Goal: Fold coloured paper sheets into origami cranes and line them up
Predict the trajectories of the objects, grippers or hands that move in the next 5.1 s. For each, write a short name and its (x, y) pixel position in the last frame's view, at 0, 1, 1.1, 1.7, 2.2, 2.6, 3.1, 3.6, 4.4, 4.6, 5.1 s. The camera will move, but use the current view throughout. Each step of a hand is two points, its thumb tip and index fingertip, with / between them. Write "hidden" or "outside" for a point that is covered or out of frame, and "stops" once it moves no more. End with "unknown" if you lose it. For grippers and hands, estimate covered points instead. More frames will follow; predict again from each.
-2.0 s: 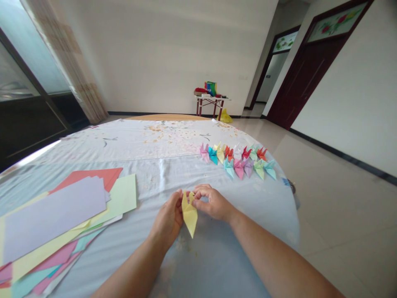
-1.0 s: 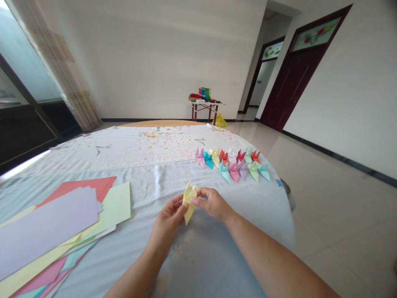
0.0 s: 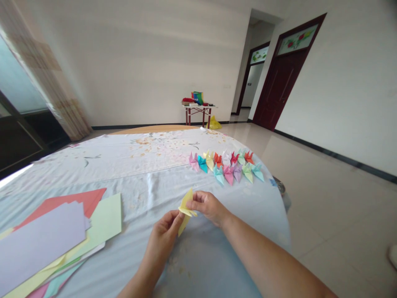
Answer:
yellow origami crane: (186, 210) (190, 210) (190, 210) (191, 210) (190, 212) (184, 207) (184, 207) (206, 176) (210, 179) stops
left hand: (187, 214)/(188, 219) (191, 218)/(188, 229) (192, 218)/(187, 230) (191, 217)/(192, 226) (194, 221)/(191, 229) (188, 215)/(188, 222) (185, 214)/(188, 220) (184, 214)/(188, 218) (192, 226)/(195, 231) (177, 219)/(180, 218) unknown
right hand: (188, 204)/(185, 204) (191, 197)/(195, 208) (192, 196)/(196, 208) (193, 194)/(195, 204) (192, 196)/(196, 208) (197, 189)/(193, 192) (190, 200)/(189, 198) (210, 171)/(209, 173) (189, 194)/(186, 192) (184, 213)/(180, 214) (183, 213)/(180, 213)

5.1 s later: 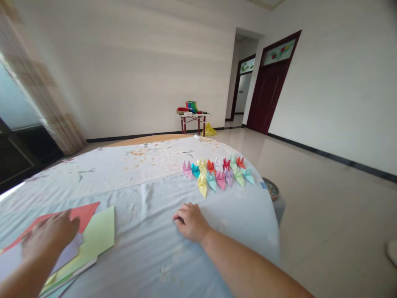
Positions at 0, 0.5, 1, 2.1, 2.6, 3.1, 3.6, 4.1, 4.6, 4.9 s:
turquoise paper sheet: hidden hidden hidden (73, 268) (47, 293) (62, 279) (36, 287) (148, 223) (178, 229) (178, 231)
stack of coloured paper sheets: (62, 248) outside outside outside outside outside outside stops
right hand: (177, 222)/(173, 222) (177, 223)/(173, 225) (177, 224)/(174, 227) (177, 223)/(174, 224) (178, 224)/(174, 226) (178, 224)/(175, 226) (178, 224)/(174, 226) (185, 202)/(178, 203) (195, 210)/(190, 203) (203, 218)/(191, 217)

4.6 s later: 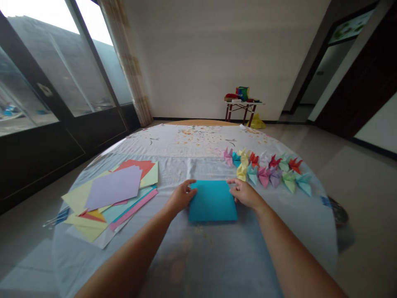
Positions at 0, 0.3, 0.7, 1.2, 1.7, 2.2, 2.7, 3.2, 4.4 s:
left hand: (197, 190)/(197, 183) (198, 189)/(201, 190) (196, 195)/(199, 189) (197, 202)/(201, 203) (198, 206)/(202, 207) (200, 206)/(194, 211) (200, 203)/(196, 193) (200, 201)/(200, 204) (200, 201)/(204, 200)
right hand: (230, 191)/(226, 184) (237, 201)/(225, 196) (233, 201)/(227, 196) (234, 206)/(229, 199) (235, 209)/(230, 205) (234, 208)/(238, 213) (231, 200)/(243, 206) (231, 201)/(239, 206) (230, 200)/(239, 207)

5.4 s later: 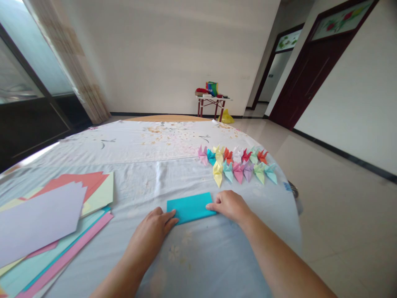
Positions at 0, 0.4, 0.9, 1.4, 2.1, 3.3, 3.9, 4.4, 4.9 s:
left hand: (177, 218)/(178, 216) (178, 219)/(178, 217) (178, 220)/(178, 218) (177, 220)/(178, 219) (177, 220)/(177, 217) (189, 228)/(188, 231) (190, 224)/(196, 217) (185, 229)/(190, 223) (184, 219)/(180, 203)
right hand: (208, 206)/(219, 210) (207, 204)/(219, 209) (208, 205)/(219, 209) (178, 240)/(175, 227) (209, 210)/(210, 214) (199, 203)/(198, 195) (205, 196)/(201, 190) (207, 217)/(198, 211) (200, 212)/(202, 213)

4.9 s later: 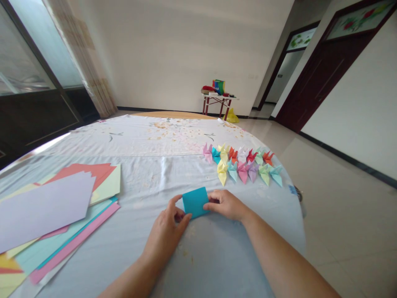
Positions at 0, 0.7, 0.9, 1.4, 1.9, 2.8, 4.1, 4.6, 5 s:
left hand: (188, 214)/(184, 198) (189, 216)/(191, 209) (190, 217)/(192, 219) (191, 217)/(193, 214) (192, 216)/(193, 212) (191, 215)/(191, 211) (180, 215)/(191, 210) stops
right hand: (204, 208)/(206, 209) (203, 205)/(201, 188) (203, 205)/(201, 189) (203, 204)/(201, 190) (203, 203)/(200, 190) (194, 213)/(197, 189) (189, 225)/(190, 220) (188, 221)/(193, 223) (192, 234)/(194, 232)

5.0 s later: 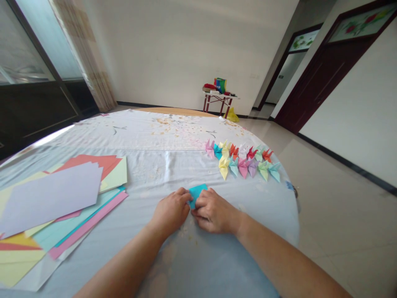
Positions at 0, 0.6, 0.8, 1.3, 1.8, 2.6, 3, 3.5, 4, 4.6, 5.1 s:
left hand: (186, 205)/(194, 203) (195, 207)/(194, 203) (194, 208)/(194, 202) (189, 199)/(180, 178) (189, 200)/(193, 189) (197, 206)/(199, 202) (198, 209)/(201, 203) (200, 211)/(201, 209) (201, 210)/(204, 195) (202, 213)/(205, 200) (203, 213)/(205, 201)
right hand: (196, 221)/(198, 220) (202, 205)/(204, 203) (209, 204)/(210, 201) (201, 202)/(202, 177) (207, 193)/(207, 193) (213, 190)/(207, 192) (215, 196)/(206, 196) (217, 200)/(211, 197) (204, 192)/(209, 191) stops

